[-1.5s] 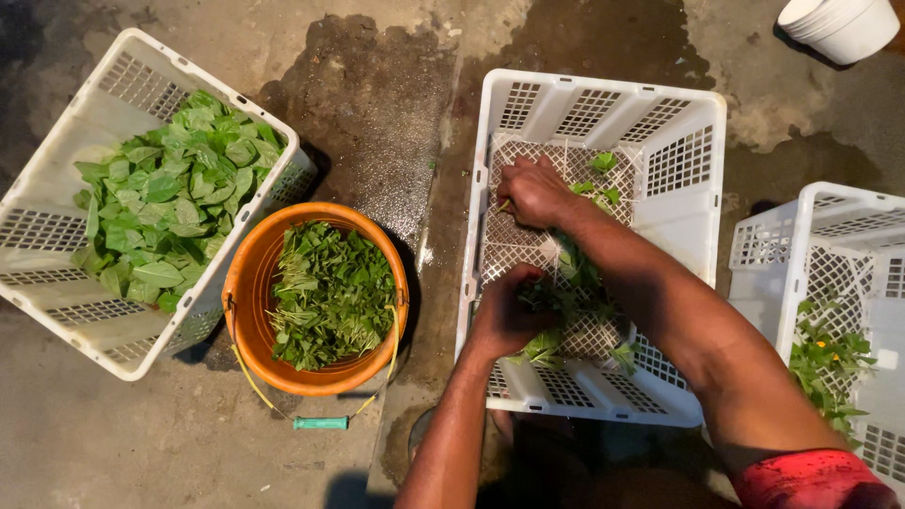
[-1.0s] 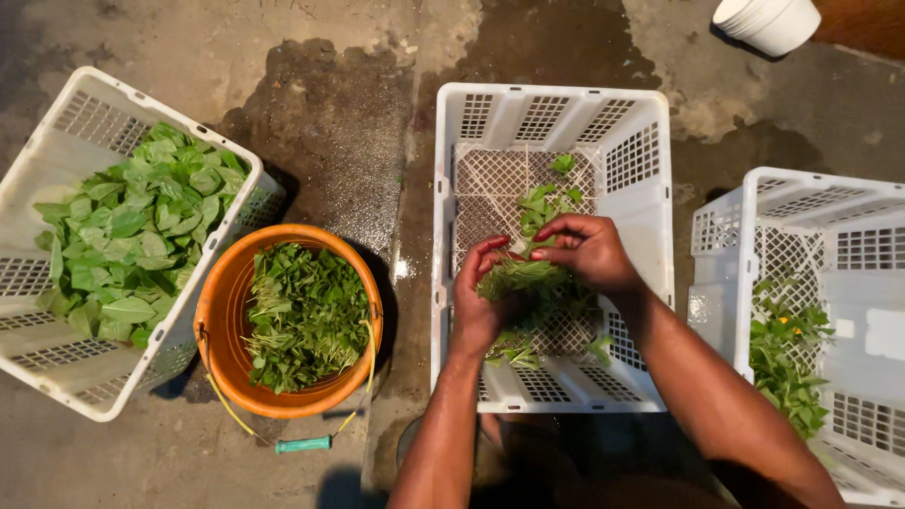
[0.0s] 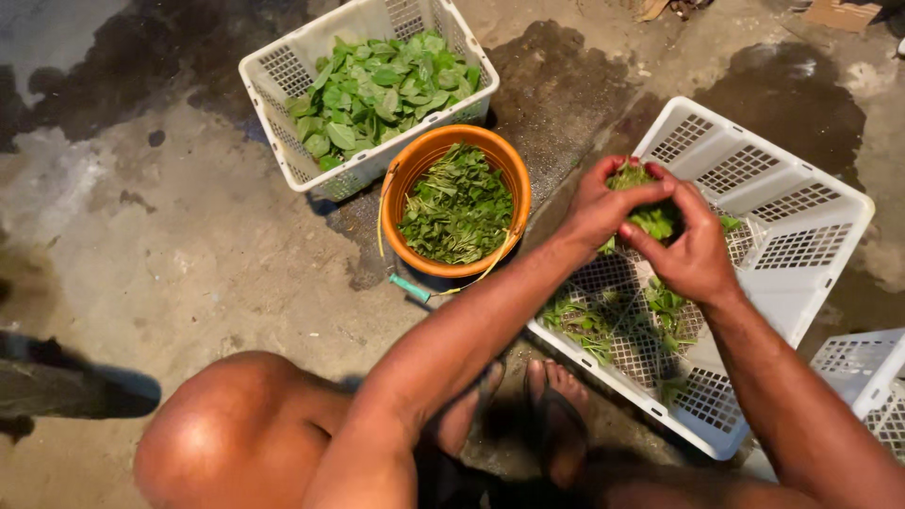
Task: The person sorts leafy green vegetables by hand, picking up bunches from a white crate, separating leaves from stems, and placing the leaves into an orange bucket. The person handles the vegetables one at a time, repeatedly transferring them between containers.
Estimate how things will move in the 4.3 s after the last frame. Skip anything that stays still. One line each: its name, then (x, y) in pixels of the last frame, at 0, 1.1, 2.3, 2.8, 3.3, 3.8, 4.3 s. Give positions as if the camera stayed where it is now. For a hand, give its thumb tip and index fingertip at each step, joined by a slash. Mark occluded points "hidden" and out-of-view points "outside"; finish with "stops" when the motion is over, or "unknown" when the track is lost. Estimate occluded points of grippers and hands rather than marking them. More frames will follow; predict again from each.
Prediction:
bunch of leafy greens: (645, 206) (431, 175) (470, 179) (446, 236) (448, 237) (446, 236) hidden
left hand: (665, 185)/(648, 168) (365, 144)/(407, 125) (467, 280)/(454, 251) (465, 287)/(454, 259) (463, 292)/(456, 259) (450, 286)/(450, 262) (454, 292)/(456, 266)
right hand: (620, 229)/(649, 164) (420, 209)/(419, 141) (473, 197)/(453, 149) (465, 250)/(422, 231) (471, 246)/(428, 233) (469, 241)/(427, 225) (476, 252)/(435, 240)

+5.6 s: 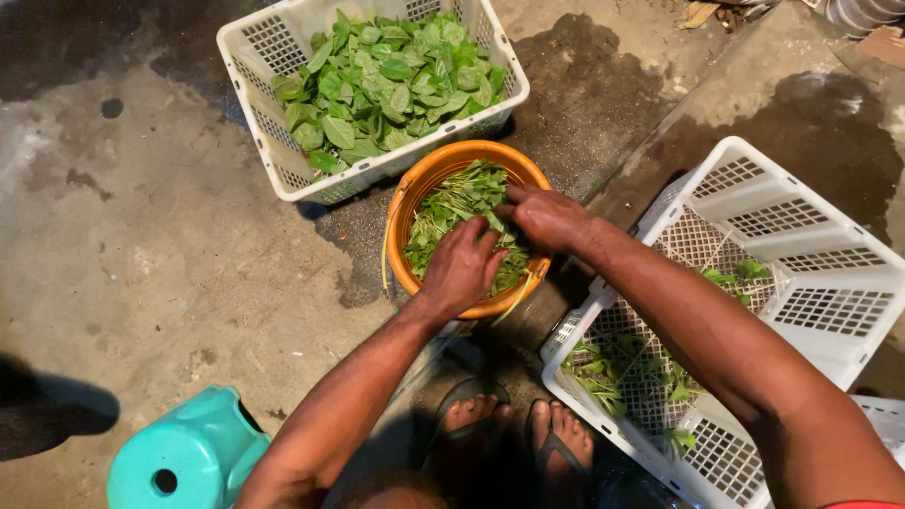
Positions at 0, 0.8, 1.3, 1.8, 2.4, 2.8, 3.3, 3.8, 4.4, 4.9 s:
left hand: (505, 257)/(496, 237) (527, 248)/(528, 237) (539, 247)/(550, 229) (627, 296)/(633, 285) (684, 304)/(681, 288) (700, 324)/(711, 308) (690, 313)/(702, 309) (700, 319)/(712, 318) (707, 328)/(712, 317) (683, 287)/(694, 292)
right hand: (528, 242)/(497, 209) (640, 236)/(615, 183) (814, 347)/(821, 308) (745, 338)/(788, 305) (727, 350)/(736, 329) (738, 375)/(742, 333) (721, 352)/(729, 337) (729, 350)/(729, 345) (721, 351)/(721, 341) (727, 346)/(719, 326)

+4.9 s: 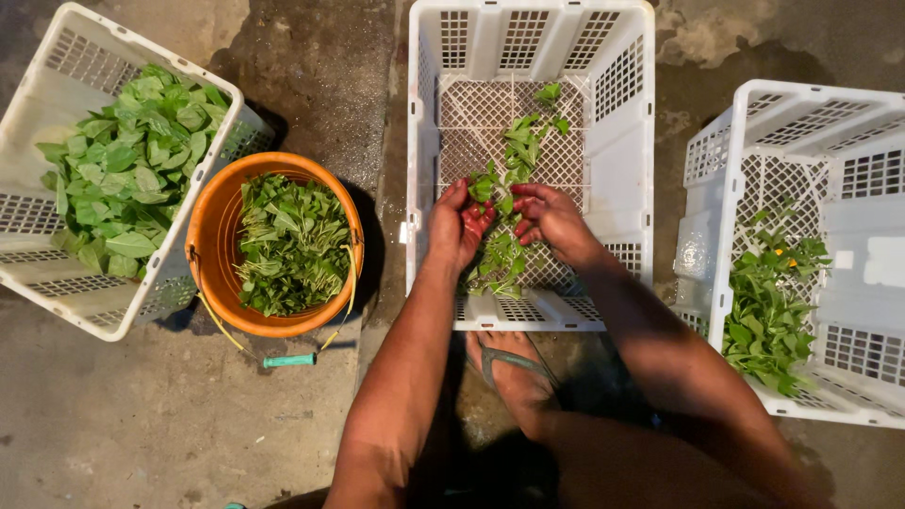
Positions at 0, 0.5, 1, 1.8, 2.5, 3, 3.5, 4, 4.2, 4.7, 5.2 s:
small handful of picked leaves: (484, 187) (488, 188) (489, 191) (486, 199) (469, 199) (467, 196) (480, 203) (488, 200) (505, 212) (484, 204) (502, 218)
left hand: (460, 183)/(472, 181) (470, 182)/(479, 184) (482, 182)/(487, 186) (479, 188)/(490, 191) (477, 187)/(485, 189) (486, 184)/(484, 176) (502, 192)/(501, 191) (501, 196)/(501, 186) (520, 214)/(521, 195) (506, 198)/(505, 189) (513, 214)/(518, 214)
right hand: (524, 205)/(512, 191) (519, 200)/(513, 203) (532, 197)/(534, 195) (529, 188)/(534, 179) (536, 171)/(544, 168) (534, 197)/(530, 198) (528, 203)/(523, 202) (538, 202)/(537, 203) (536, 215)/(535, 217) (541, 211)/(540, 207) (521, 215)/(530, 211)

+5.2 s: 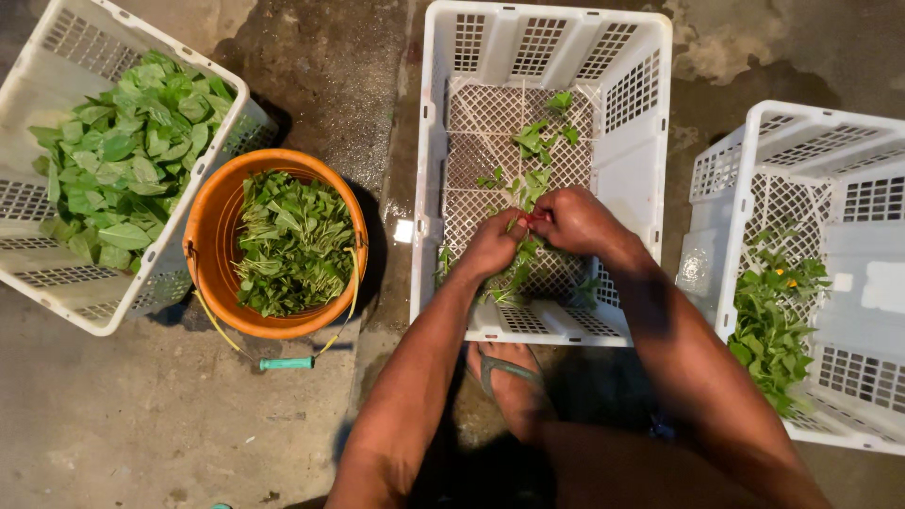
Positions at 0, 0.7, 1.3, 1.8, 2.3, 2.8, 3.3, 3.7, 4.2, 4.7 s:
small handful of picked leaves: (512, 226) (476, 202) (485, 204) (471, 199) (503, 212) (480, 205) (470, 201) (474, 197) stops
small green sprig: (570, 134) (570, 134) (570, 134) (570, 134) (570, 134) (570, 134) (565, 136) (520, 185) (512, 195) hidden
green leafy sprig: (533, 139) (520, 138) (525, 186) (521, 212) (519, 209) hidden hidden hidden hidden hidden
left hand: (524, 223)/(528, 223) (492, 190)/(493, 188) (510, 197)/(510, 188) (475, 179)/(481, 177) (533, 216)/(525, 201) (495, 190)/(492, 191) (492, 194)/(485, 195) (496, 184)/(492, 172) (503, 190)/(505, 184) (497, 190)/(496, 188)
right hand: (533, 225)/(542, 221) (524, 148)/(524, 140) (519, 215)/(519, 212) (537, 213)/(530, 208) (537, 194)/(535, 194) (545, 168)/(552, 158) (559, 138)/(563, 132) (537, 188)/(531, 183) (522, 196)/(517, 191) (566, 123)/(572, 104)

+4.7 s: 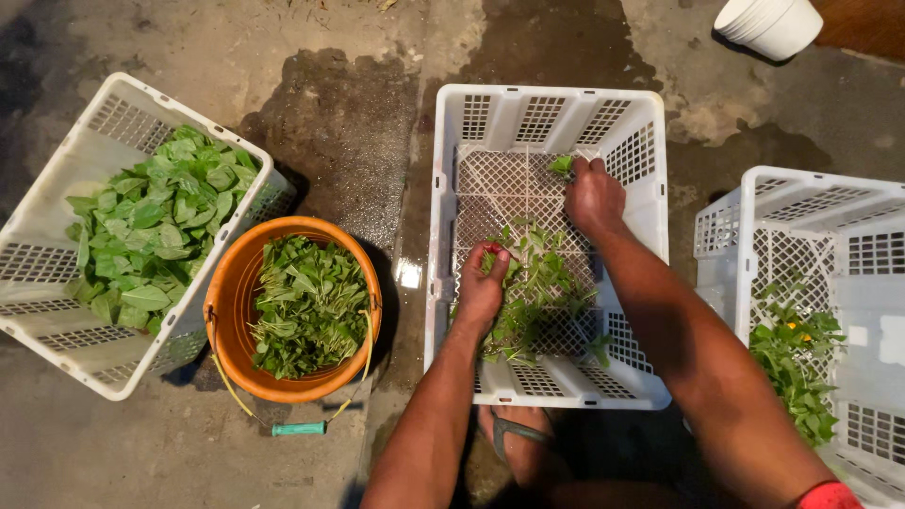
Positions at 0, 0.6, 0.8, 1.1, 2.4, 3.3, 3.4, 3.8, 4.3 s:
small handful of picked leaves: (489, 262) (484, 263) (495, 270) (486, 267) (516, 281) (496, 266) stops
green leafy sprig: (561, 165) (535, 224) (533, 240) hidden hidden hidden hidden hidden hidden
left hand: (508, 254)/(507, 251) (510, 249)/(504, 232) (524, 260)/(518, 245) (508, 255)/(508, 254) (539, 288)/(517, 272) (515, 272)/(508, 264) (514, 276)/(512, 266) stops
right hand: (572, 189)/(577, 173) (551, 219)/(554, 227) (537, 250)/(539, 257) (532, 262)/(530, 270) (523, 269)/(523, 267) (538, 271)/(541, 265) (538, 270)/(541, 264) (525, 274)/(527, 269) (535, 270)/(542, 266)

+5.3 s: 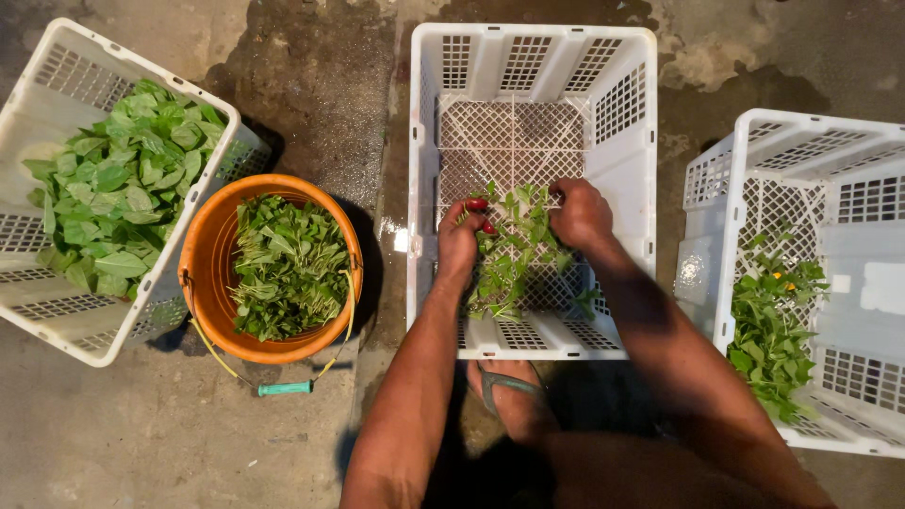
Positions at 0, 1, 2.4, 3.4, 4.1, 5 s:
small handful of picked leaves: (465, 218) (491, 221) (473, 218) (485, 224) (485, 216) (455, 211)
left hand: (480, 219)/(486, 204) (510, 214)/(515, 198) (495, 212)/(481, 210) (502, 221)/(488, 212) (511, 215)/(499, 194) (474, 196)/(475, 194)
right hand: (553, 212)/(553, 191) (541, 216)/(546, 212) (534, 219)/(536, 215) (520, 205)/(510, 185) (525, 198)/(523, 200) (474, 316)/(474, 296)

